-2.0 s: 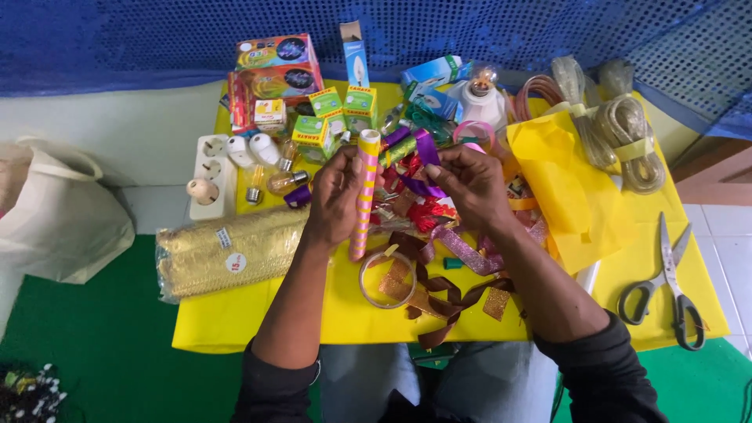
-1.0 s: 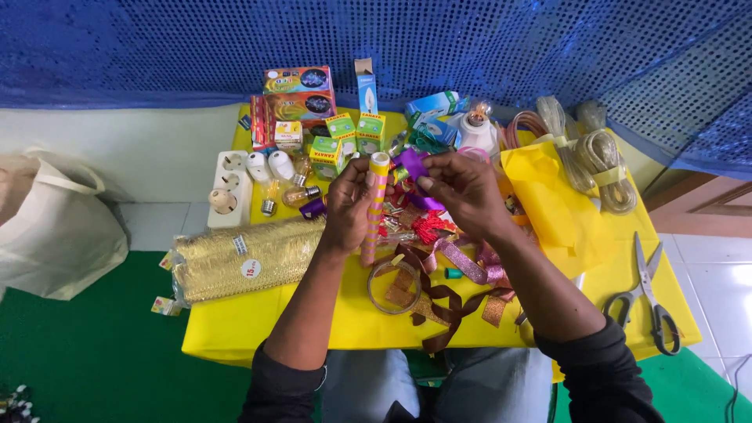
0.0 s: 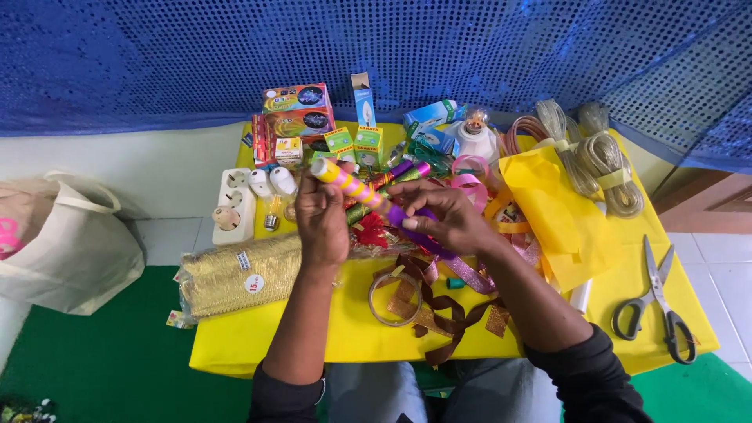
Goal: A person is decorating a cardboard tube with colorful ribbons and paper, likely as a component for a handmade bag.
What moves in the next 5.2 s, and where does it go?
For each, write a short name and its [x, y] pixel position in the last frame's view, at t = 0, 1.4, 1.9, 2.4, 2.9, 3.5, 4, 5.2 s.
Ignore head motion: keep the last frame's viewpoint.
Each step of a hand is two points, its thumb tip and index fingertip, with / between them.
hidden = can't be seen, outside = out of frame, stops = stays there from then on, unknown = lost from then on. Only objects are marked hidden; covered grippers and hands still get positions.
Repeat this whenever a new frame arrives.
pink and yellow striped cardboard tube: [369, 197] [416, 184] [421, 190] [421, 194] [424, 197] [423, 198] [417, 202] [416, 225]
purple satin ribbon: [414, 233] [378, 219] [383, 227] [392, 232] [402, 240] [399, 236] [398, 236] [408, 238]
left hand: [329, 184]/[338, 164] [360, 178]/[356, 170] [365, 179]/[365, 178] [375, 184]/[377, 183] [389, 191]/[391, 191] [385, 192]/[382, 188] [384, 189]/[384, 184] [400, 202]/[400, 198]
right hand: [403, 223]/[403, 221] [422, 199]/[420, 201] [422, 199]/[418, 170] [418, 206]/[408, 175] [417, 203]/[414, 176] [419, 206]/[414, 181] [416, 204]/[406, 185] [418, 201]/[412, 201]

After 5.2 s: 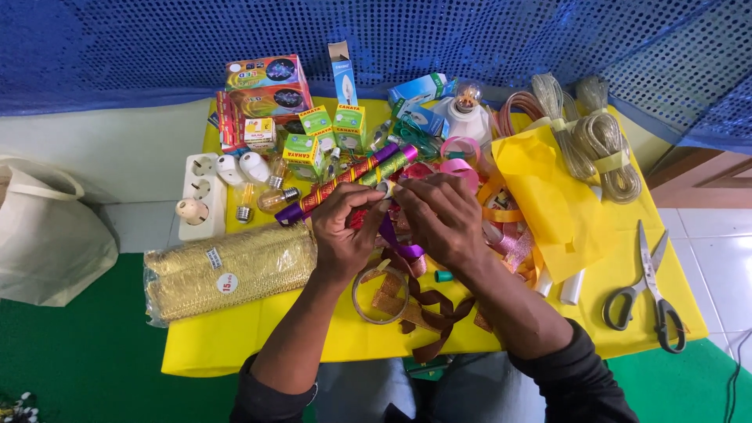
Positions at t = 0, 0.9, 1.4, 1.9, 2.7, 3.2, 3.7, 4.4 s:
pink and yellow striped cardboard tube: [403, 227] [403, 229] [402, 230] [402, 228] [403, 227] [430, 205] stops
right hand: [404, 201]/[398, 200] [412, 206]/[406, 201] [400, 212]/[397, 201] [402, 206]/[398, 201] [405, 207]/[397, 198] [397, 203]/[397, 183] [392, 204]/[394, 185] [390, 205]/[391, 187]

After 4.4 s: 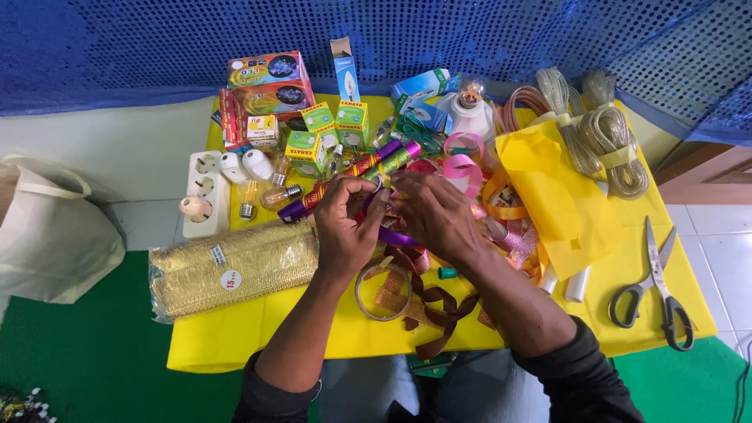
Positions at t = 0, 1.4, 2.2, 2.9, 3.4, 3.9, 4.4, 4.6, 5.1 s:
purple satin ribbon: [395, 236] [398, 235] [401, 239] [391, 230] [390, 228] [392, 228] [389, 224] stops
left hand: [381, 192]/[374, 191] [398, 202]/[387, 200] [395, 205]/[384, 182] [378, 192]/[375, 173] [386, 198]/[373, 177] [386, 198]/[378, 174] [374, 196]/[362, 174] [378, 197]/[360, 170] [368, 195]/[364, 161]
right hand: [391, 201]/[392, 183] [411, 198]/[402, 199] [416, 200]/[406, 204] [386, 209]/[380, 192] [394, 209]/[382, 186] [393, 208]/[375, 188] [404, 198]/[396, 174] [401, 202]/[393, 186] [417, 202]/[402, 184]

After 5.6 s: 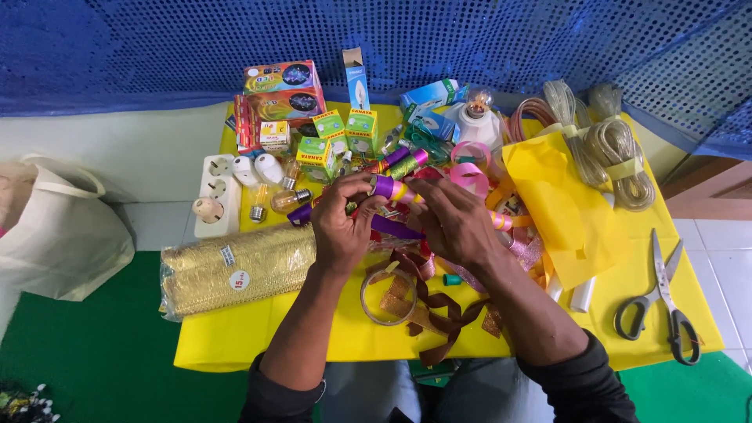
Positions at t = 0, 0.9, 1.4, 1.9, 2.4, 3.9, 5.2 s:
pink and yellow striped cardboard tube: [441, 203] [441, 193] [436, 197] [433, 202] [438, 195] [449, 183] [425, 210]
purple satin ribbon: [394, 227] [387, 224] [383, 234] [381, 234] [386, 232] [390, 201] [387, 218]
left hand: [380, 196]/[369, 185] [369, 187]/[359, 177] [373, 187]/[362, 170] [374, 186]/[367, 181] [377, 188]/[368, 186] [382, 195]/[384, 194] [370, 184]/[372, 168]
right hand: [424, 205]/[409, 188] [414, 196]/[423, 175] [415, 197]/[420, 180] [408, 203]/[415, 182] [415, 196]/[415, 175] [428, 183]/[426, 164] [416, 197]/[400, 199]

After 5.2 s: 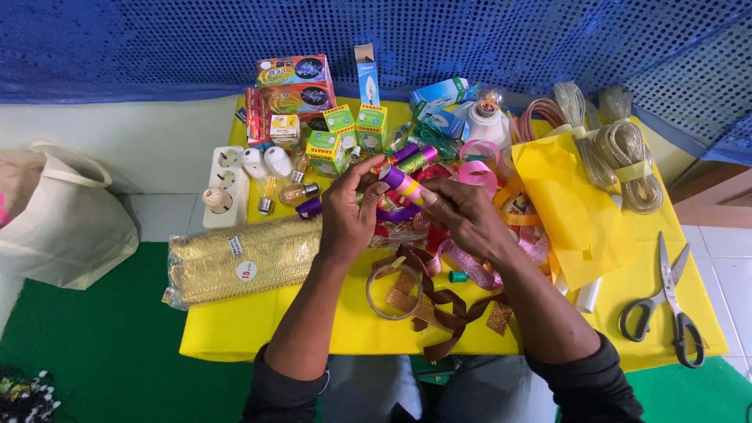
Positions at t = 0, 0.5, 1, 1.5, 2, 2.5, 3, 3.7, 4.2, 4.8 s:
pink and yellow striped cardboard tube: [435, 206] [441, 193] [439, 195] [434, 197] [438, 196] [430, 206] [442, 195] [441, 191] [444, 194] [440, 201]
purple satin ribbon: [396, 213] [395, 212] [393, 204] [394, 200] [397, 203] [395, 202] [397, 201] [405, 187] [400, 187] [396, 184]
left hand: [381, 179]/[383, 163] [380, 177]/[381, 164] [382, 181]/[384, 184] [379, 181]/[383, 170] [390, 184]/[388, 175] [392, 190]/[394, 186] [392, 186]/[389, 183] [404, 194]/[403, 197] [397, 193]/[397, 198] [390, 185]/[392, 193]
right hand: [426, 193]/[410, 194] [425, 197]/[426, 176] [428, 195]/[423, 183] [419, 203]/[421, 178] [425, 198]/[420, 182] [424, 204]/[408, 193] [422, 199]/[424, 178] [425, 190]/[423, 181] [425, 193]/[421, 188] [432, 197]/[422, 197]

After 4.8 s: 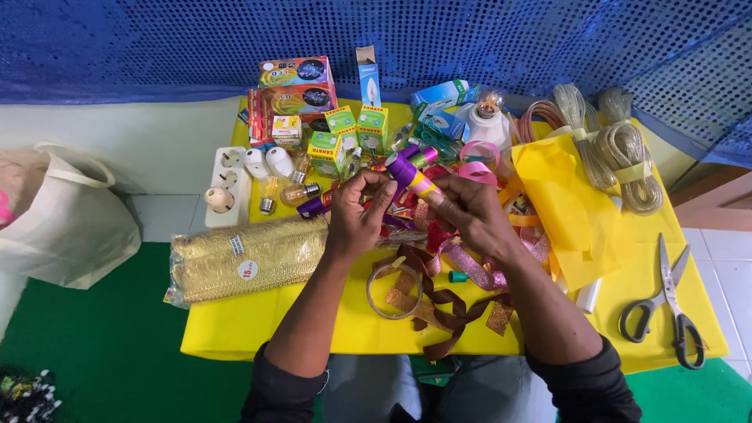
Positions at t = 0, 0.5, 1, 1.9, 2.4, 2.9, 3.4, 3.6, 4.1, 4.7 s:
pink and yellow striped cardboard tube: [441, 200] [438, 212] [435, 212] [437, 209] [433, 218] [435, 207] [432, 216] [434, 213] [438, 205] [430, 224]
purple satin ribbon: [397, 183] [394, 194] [394, 184] [398, 178] [403, 183] [399, 179] [411, 174] [404, 175] [401, 172] [400, 201]
left hand: [391, 184]/[393, 192] [390, 185]/[387, 193] [386, 186]/[372, 190] [398, 194]/[391, 169] [397, 206]/[391, 171] [388, 200]/[376, 174] [382, 199]/[374, 172] [384, 197]/[376, 170] [383, 194]/[378, 167] [388, 213]/[383, 184]
right hand: [433, 196]/[422, 196] [432, 204]/[416, 208] [430, 206]/[414, 213] [429, 201]/[415, 204] [429, 210]/[411, 218] [427, 216]/[422, 195] [427, 213]/[410, 212] [418, 224]/[418, 193] [424, 212]/[421, 198] [420, 224]/[412, 228]

